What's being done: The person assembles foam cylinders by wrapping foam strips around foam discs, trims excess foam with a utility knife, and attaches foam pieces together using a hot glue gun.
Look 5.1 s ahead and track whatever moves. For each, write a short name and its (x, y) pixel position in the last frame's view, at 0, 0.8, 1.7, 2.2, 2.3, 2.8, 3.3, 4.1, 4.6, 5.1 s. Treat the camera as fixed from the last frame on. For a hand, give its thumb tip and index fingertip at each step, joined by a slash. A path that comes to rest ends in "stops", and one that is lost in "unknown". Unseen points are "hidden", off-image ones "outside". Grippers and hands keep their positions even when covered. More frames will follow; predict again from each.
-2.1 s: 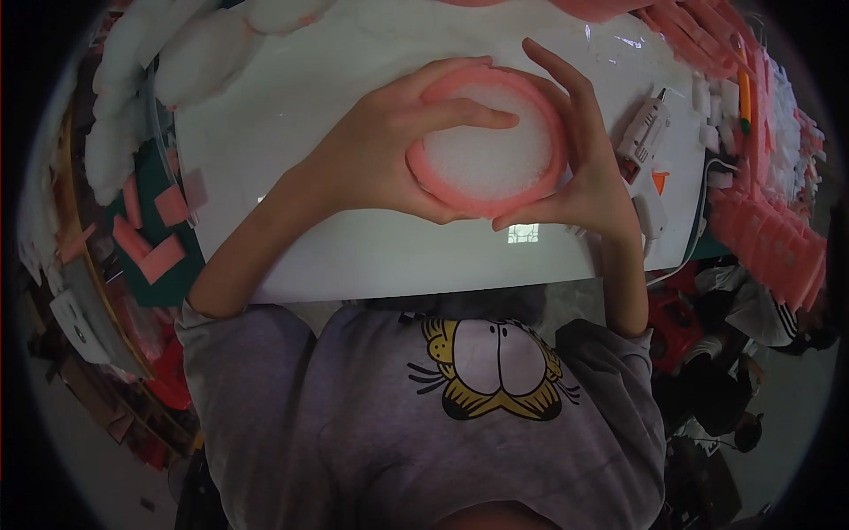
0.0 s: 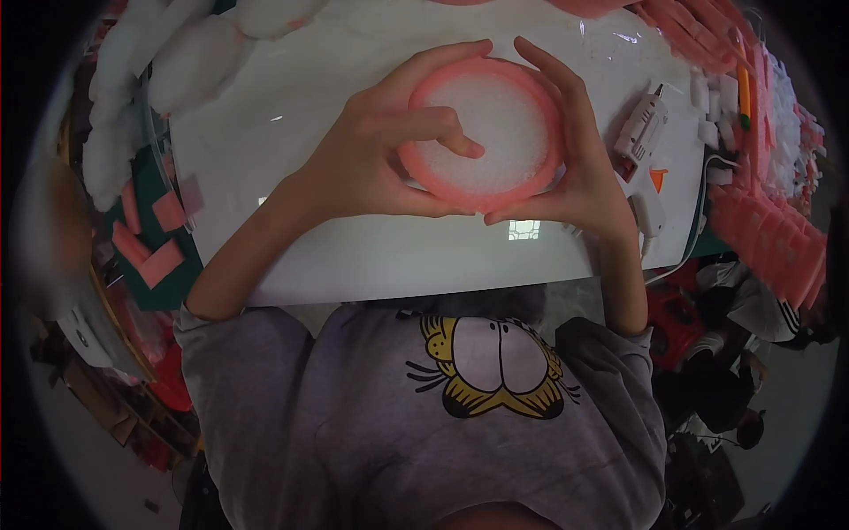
left hand: (451, 191)/(456, 153) (454, 189)/(461, 149) (473, 201)/(479, 28) (473, 210)/(488, 43) (472, 212)/(493, 46) (472, 208)/(488, 46) (467, 205)/(488, 48) (464, 207)/(486, 48) (461, 228)/(469, 36) (470, 226)/(469, 32)

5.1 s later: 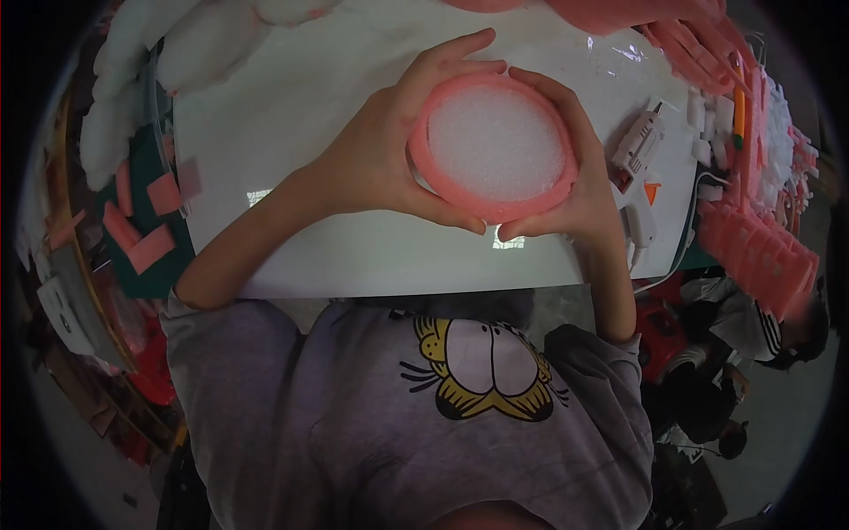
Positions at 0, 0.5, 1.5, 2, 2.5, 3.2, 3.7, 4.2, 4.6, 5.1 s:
right hand: (488, 243)/(517, 79) (486, 232)/(519, 80) (482, 228)/(518, 80) (481, 221)/(517, 82) (480, 223)/(518, 81) (482, 231)/(510, 81) unknown

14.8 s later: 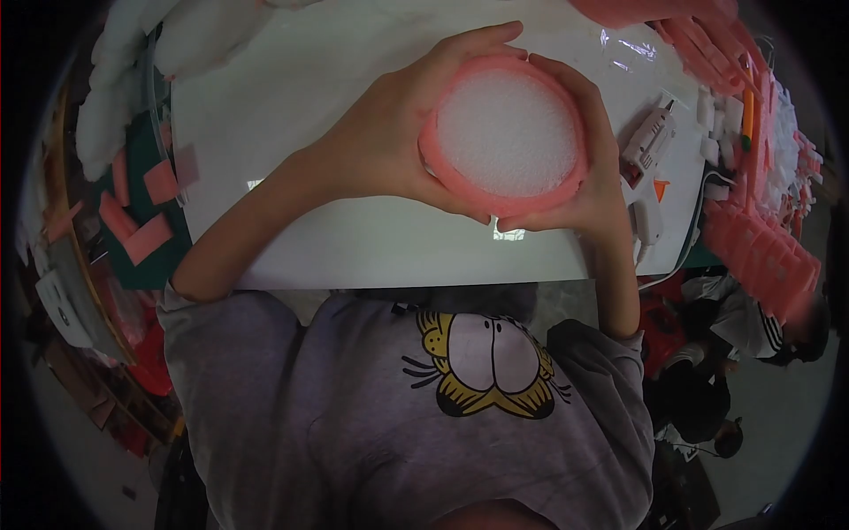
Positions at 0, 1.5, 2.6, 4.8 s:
left hand: (481, 211)/(510, 37) (470, 204)/(464, 131) stops

